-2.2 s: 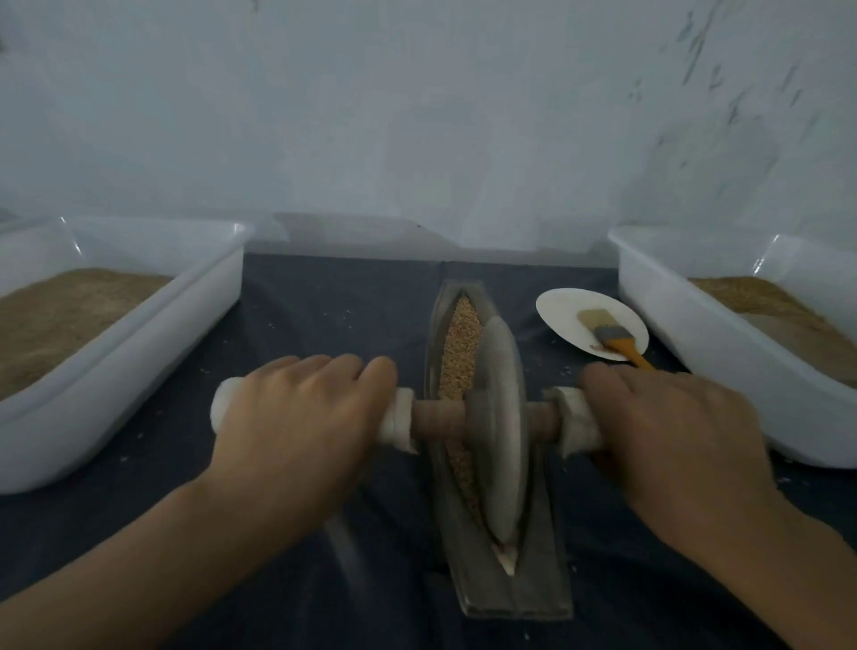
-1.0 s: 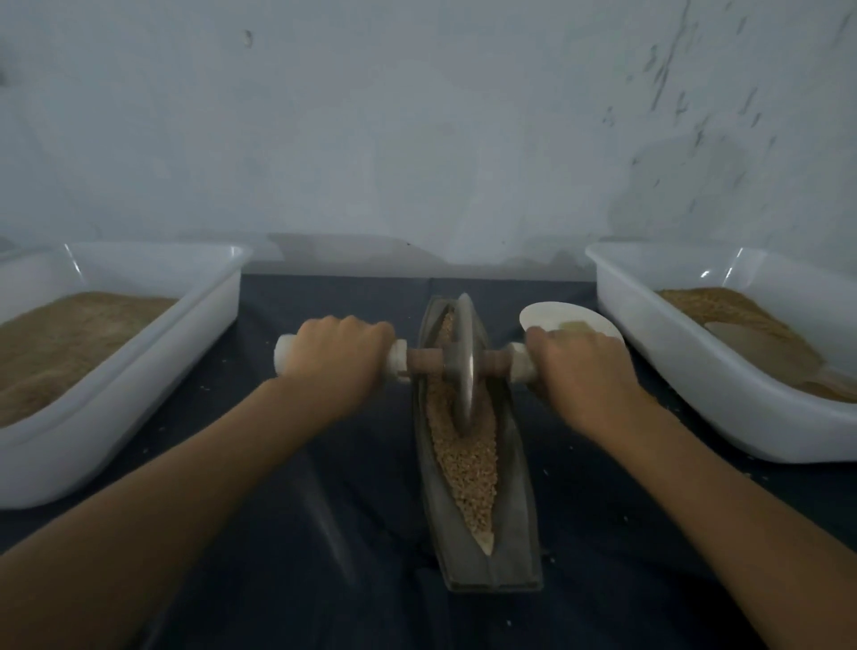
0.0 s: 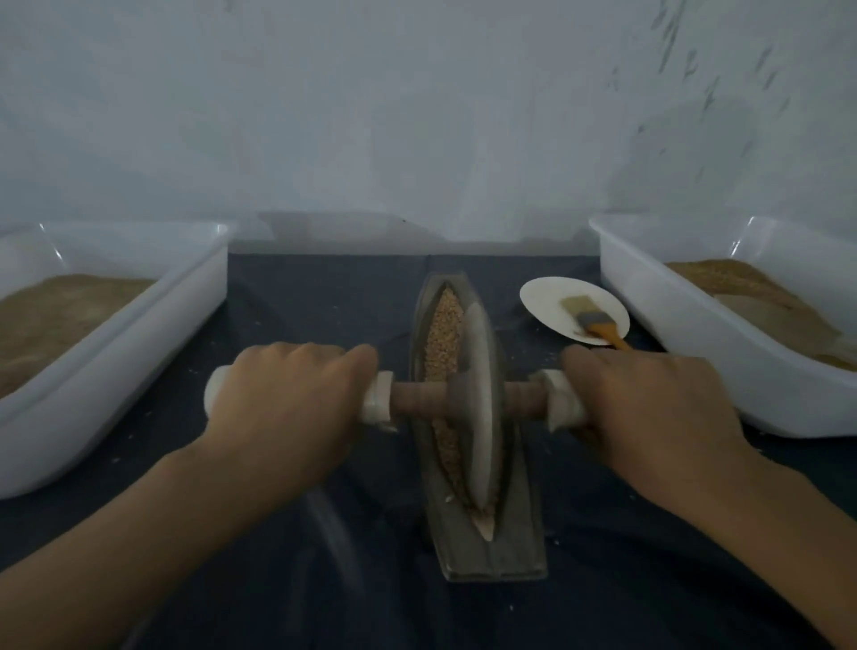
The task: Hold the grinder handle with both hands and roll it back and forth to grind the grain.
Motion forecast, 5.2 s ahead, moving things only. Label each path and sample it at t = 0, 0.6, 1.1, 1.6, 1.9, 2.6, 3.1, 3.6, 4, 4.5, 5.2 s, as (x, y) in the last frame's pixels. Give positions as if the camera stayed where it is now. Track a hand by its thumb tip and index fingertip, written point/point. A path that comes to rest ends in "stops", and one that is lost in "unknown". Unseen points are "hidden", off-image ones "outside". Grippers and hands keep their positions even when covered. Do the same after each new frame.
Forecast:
metal grinding wheel with handles: (479, 399) (473, 402) (458, 312) (463, 368) (455, 305) (451, 307) (472, 389) (471, 378) (453, 320) (484, 406) (476, 406)
left hand: (344, 422)/(335, 399) (356, 417)/(337, 400) (382, 314)/(373, 302) (364, 380)/(341, 368) (371, 315)/(364, 309) (374, 320)/(365, 310) (374, 391)/(357, 380) (373, 395)/(362, 370) (383, 320)/(372, 315) (338, 439)/(336, 404) (344, 439)/(341, 402)
right hand: (599, 445)/(598, 410) (586, 422)/(592, 395) (517, 313)/(529, 302) (548, 377)/(561, 355) (520, 309)/(527, 294) (512, 310)/(521, 294) (561, 422)/(568, 387) (556, 403)/(552, 374) (513, 324)/(521, 306) (566, 452)/(571, 413) (581, 448)/(574, 407)

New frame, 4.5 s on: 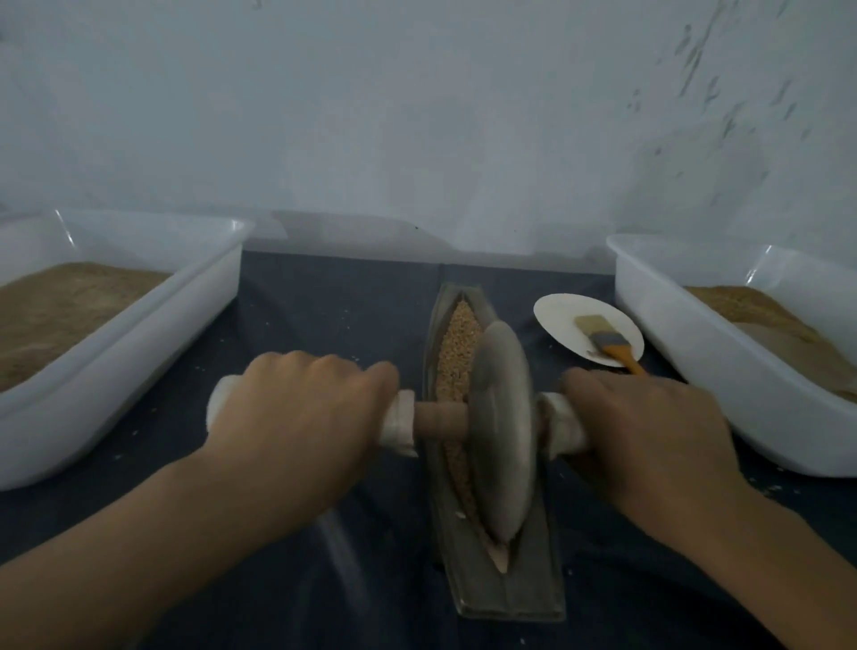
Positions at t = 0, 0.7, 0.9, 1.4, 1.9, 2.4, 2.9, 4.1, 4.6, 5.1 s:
metal grinding wheel with handles: (501, 425) (492, 423) (476, 345) (494, 423) (473, 339) (482, 354) (499, 429) (466, 341) (483, 353) (500, 418)
left hand: (348, 449)/(351, 413) (353, 449)/(356, 411) (395, 340)/(387, 331) (345, 442)/(346, 418) (391, 336)/(382, 333) (390, 345)/(382, 337) (354, 445)/(346, 419) (392, 347)/(381, 341) (391, 345)/(382, 338) (345, 426)/(343, 403)
right hand: (580, 476)/(590, 437) (596, 473)/(594, 431) (529, 359)/(540, 339) (603, 450)/(601, 425) (529, 345)/(539, 331) (536, 373)/(553, 353) (592, 475)/(607, 439) (525, 340)/(533, 327) (533, 364)/(549, 351) (604, 467)/(622, 433)

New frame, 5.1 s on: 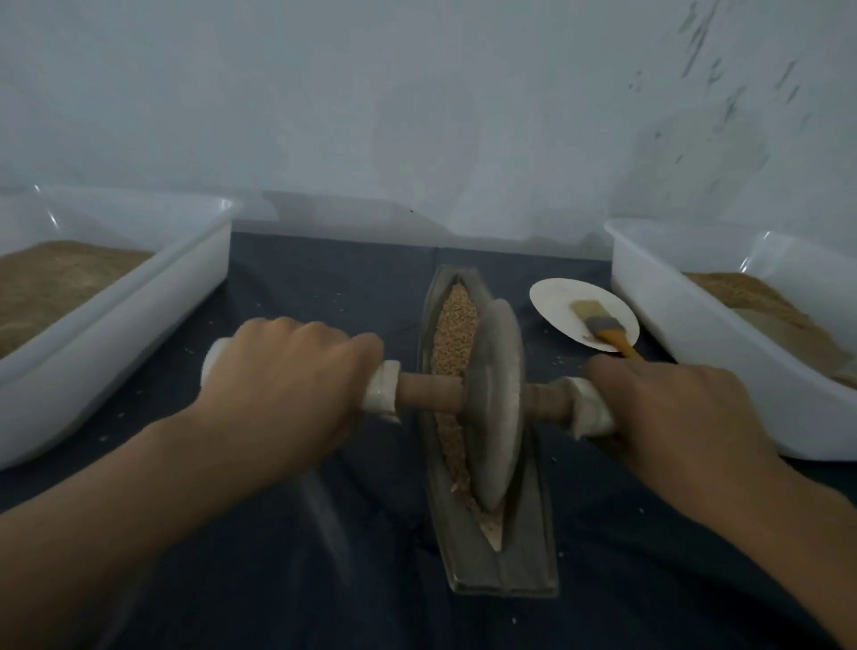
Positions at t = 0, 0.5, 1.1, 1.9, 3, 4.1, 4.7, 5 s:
metal grinding wheel with handles: (494, 401) (473, 340) (460, 310) (478, 340) (481, 375) (465, 321) (472, 307) (472, 353)
left hand: (337, 409)/(333, 385) (383, 331)/(368, 324) (386, 315)/(377, 306) (388, 328)/(381, 319) (377, 367)/(366, 352) (383, 317)/(370, 311) (389, 298)/(382, 286) (382, 349)/(373, 330)
right hand: (597, 450)/(616, 416) (552, 366)/(565, 346) (529, 316)/(541, 300) (544, 364)/(564, 348) (564, 413)/(580, 384) (540, 334)/(551, 318) (530, 311)/(544, 301) (554, 393)/(557, 357)

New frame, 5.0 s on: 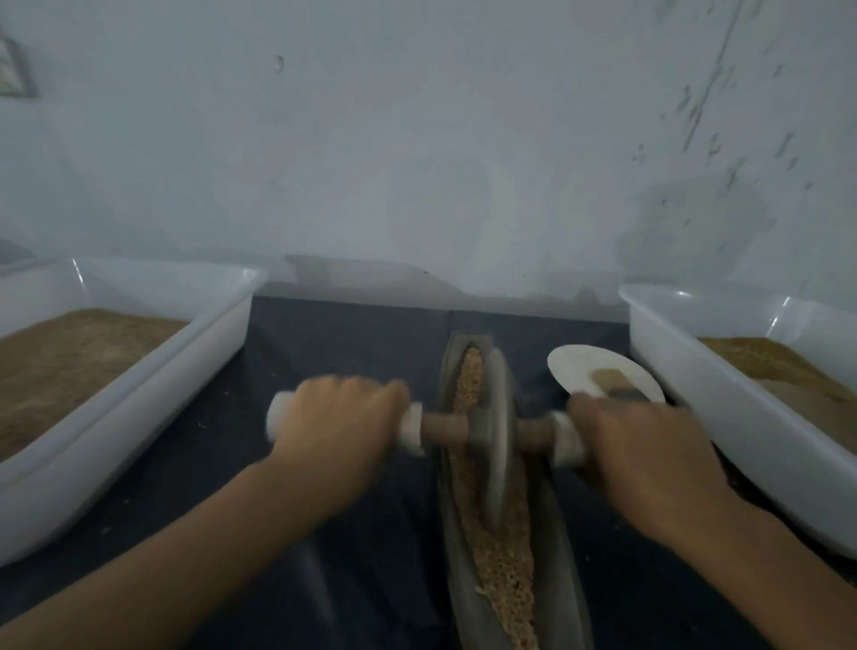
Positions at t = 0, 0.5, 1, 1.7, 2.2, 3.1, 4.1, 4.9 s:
metal grinding wheel with handles: (494, 433) (479, 382) (529, 510) (512, 486) (484, 389) (486, 446) (540, 514) (508, 481)
left hand: (400, 427)/(392, 409) (406, 388)/(395, 377) (348, 559)/(362, 507) (378, 501)/(365, 480) (401, 387)/(395, 378) (396, 447)/(378, 437) (353, 527)/(370, 491) (373, 492)/(369, 471)
right hand: (582, 477)/(584, 440) (545, 382)/(550, 369) (602, 524)/(618, 493) (619, 517)/(632, 486) (543, 392)/(553, 379) (572, 461)/(574, 437) (593, 552)/(619, 524) (604, 533)/(615, 493)

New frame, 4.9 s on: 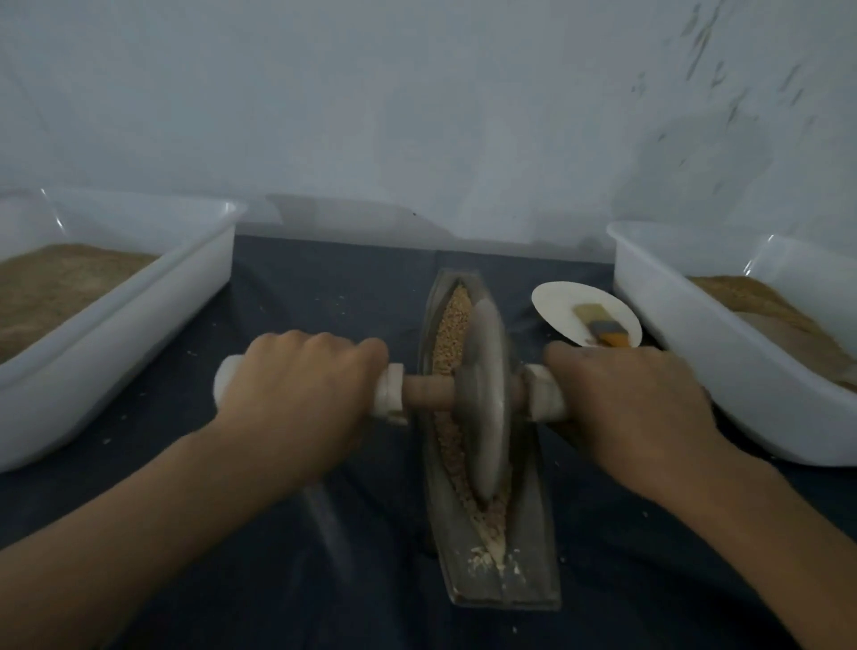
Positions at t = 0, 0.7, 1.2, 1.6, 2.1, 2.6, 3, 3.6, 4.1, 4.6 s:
metal grinding wheel with handles: (485, 395) (495, 396) (473, 336) (469, 353) (483, 408) (465, 307) (500, 403) (485, 383) (468, 306) (478, 375)
left hand: (358, 408)/(352, 383) (351, 398)/(344, 385) (389, 332)/(379, 322) (383, 353)/(364, 341) (359, 446)/(351, 408) (389, 303)/(381, 291) (333, 412)/(352, 383) (357, 392)/(353, 372) (381, 299)/(377, 293) (364, 371)/(353, 361)
right hand: (572, 443)/(583, 403) (566, 431)/(585, 405) (530, 349)/(542, 336) (537, 366)/(547, 345) (600, 438)/(591, 408) (521, 310)/(529, 295) (572, 458)/(590, 421) (560, 413)/(569, 387) (526, 316)/(535, 297) (571, 409)/(580, 378)

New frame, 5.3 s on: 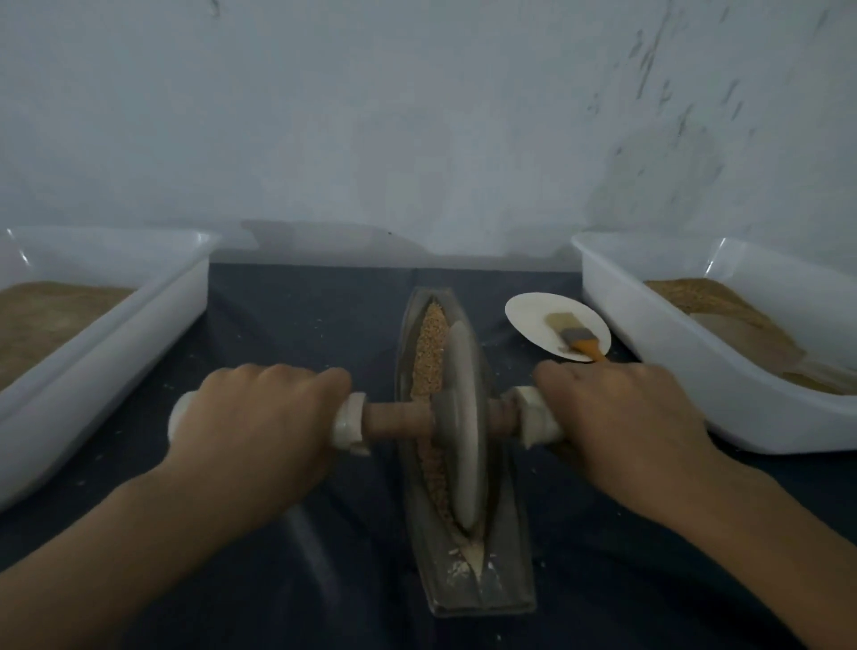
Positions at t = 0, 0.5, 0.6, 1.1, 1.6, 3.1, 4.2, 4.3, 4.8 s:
metal grinding wheel with handles: (463, 421) (450, 370) (460, 417) (430, 336) (456, 400) (451, 390) (453, 376) (459, 421) (445, 331)
left hand: (326, 445)/(311, 424) (356, 371)/(339, 360) (337, 442)/(328, 416) (365, 340)/(356, 335) (371, 398)/(351, 388) (367, 390)/(349, 379) (365, 373)/(360, 359) (359, 442)/(350, 407) (369, 328)/(366, 322)
right hand: (576, 459)/(574, 420) (520, 390)/(529, 365) (561, 448)/(559, 413) (500, 333)/(498, 313) (514, 396)/(521, 382) (520, 404)/(520, 383) (508, 392)/(510, 372) (535, 445)/(536, 414) (490, 335)/(498, 314)

